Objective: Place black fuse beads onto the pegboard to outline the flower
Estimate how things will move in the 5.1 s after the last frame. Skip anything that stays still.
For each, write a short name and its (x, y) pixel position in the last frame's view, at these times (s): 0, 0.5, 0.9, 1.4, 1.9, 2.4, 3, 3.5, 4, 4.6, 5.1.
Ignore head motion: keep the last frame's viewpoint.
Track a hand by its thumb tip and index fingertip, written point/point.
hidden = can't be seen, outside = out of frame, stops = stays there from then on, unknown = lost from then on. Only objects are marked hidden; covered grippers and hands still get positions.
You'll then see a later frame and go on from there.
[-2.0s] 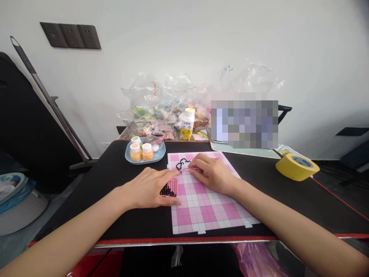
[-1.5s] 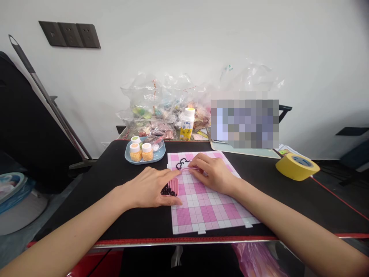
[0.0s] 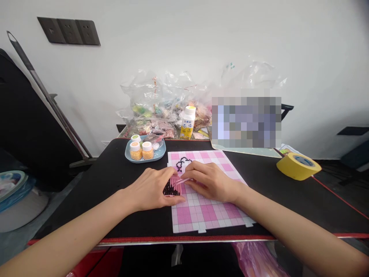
pink tweezers: (185, 180) (185, 181) (184, 181) (184, 182) (186, 177) (192, 167) stops
right hand: (188, 183)/(183, 179) (188, 183)/(183, 180) (187, 184)/(183, 181) (187, 184)/(182, 181) (189, 180)/(185, 178) (195, 169)/(192, 168) stops

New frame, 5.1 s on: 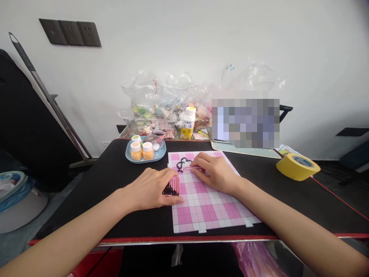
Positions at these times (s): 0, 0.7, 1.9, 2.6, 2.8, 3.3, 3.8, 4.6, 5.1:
pink tweezers: (191, 168) (186, 182) (189, 176) (195, 164) (192, 167) (193, 166) (191, 170) stops
right hand: (194, 170)/(192, 168) (190, 184)/(185, 182) (193, 178)/(189, 177) (196, 166)/(194, 166) (194, 169)/(192, 168) (195, 168)/(193, 167) (195, 171)/(193, 170) stops

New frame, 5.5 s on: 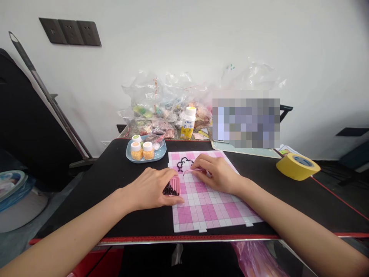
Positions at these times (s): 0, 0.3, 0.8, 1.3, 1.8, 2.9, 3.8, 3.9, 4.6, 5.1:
pink tweezers: (192, 170) (191, 167) (192, 167) (192, 167) (187, 181) (186, 183) (193, 167) stops
right hand: (195, 171)/(193, 171) (196, 171)/(193, 169) (195, 170)/(193, 169) (196, 170)/(193, 169) (192, 184)/(185, 182) (191, 186)/(185, 185) (197, 170)/(193, 169) stops

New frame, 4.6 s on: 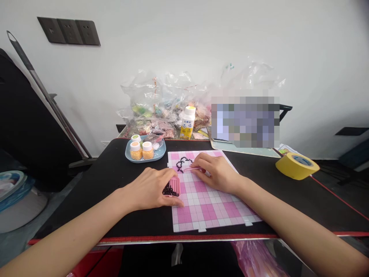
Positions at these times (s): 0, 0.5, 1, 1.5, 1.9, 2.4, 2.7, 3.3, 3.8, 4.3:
pink tweezers: (191, 168) (192, 169) (192, 170) (192, 168) (192, 168) (192, 169) (192, 172) (183, 181) (183, 181) (194, 170)
right hand: (196, 170)/(193, 170) (195, 171)/(191, 170) (195, 171)/(192, 170) (195, 170)/(192, 169) (195, 170)/(192, 169) (194, 171)/(191, 170) (195, 175)/(191, 173) (188, 185)/(182, 182) (187, 184)/(181, 181) (197, 173)/(193, 172)

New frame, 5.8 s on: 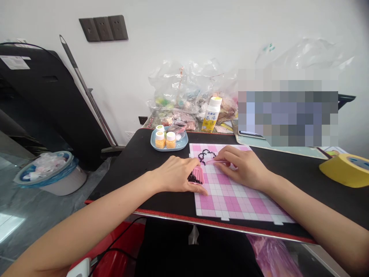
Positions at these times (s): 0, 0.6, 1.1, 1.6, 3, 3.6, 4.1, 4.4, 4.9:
pink bead tray with black beads: (195, 176) (195, 167) (195, 168) (197, 175) stops
pink tweezers: (215, 162) (215, 162) (215, 160) (208, 169) (208, 170) (217, 157) stops
left hand: (208, 196)/(200, 168) (208, 187)/(203, 162) (207, 184)/(201, 164) (208, 191)/(202, 170) stops
right hand: (219, 163)/(216, 162) (219, 164)/(214, 161) (219, 163)/(214, 160) (215, 172)/(206, 169) (214, 173)/(206, 171) (222, 160)/(217, 158) (220, 161)/(215, 160) stops

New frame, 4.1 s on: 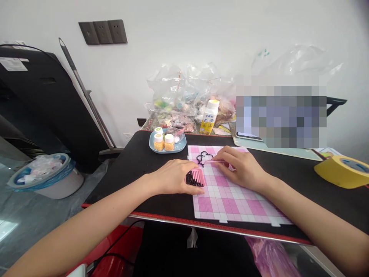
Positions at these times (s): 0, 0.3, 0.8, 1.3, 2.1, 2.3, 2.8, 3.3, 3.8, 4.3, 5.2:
pink tweezers: (214, 161) (214, 162) (214, 161) (213, 161) (214, 163) (213, 162) (213, 160) (212, 160) (210, 160) (211, 159) (208, 156)
right hand: (218, 164)/(213, 162) (218, 164)/(214, 163) (217, 165)/(214, 164) (217, 164)/(214, 162) (217, 166)/(214, 165) (217, 165)/(214, 164) (217, 163)/(213, 161) (215, 163)/(212, 162) (213, 163)/(211, 162) (213, 162)/(211, 161) (209, 158)/(208, 158)

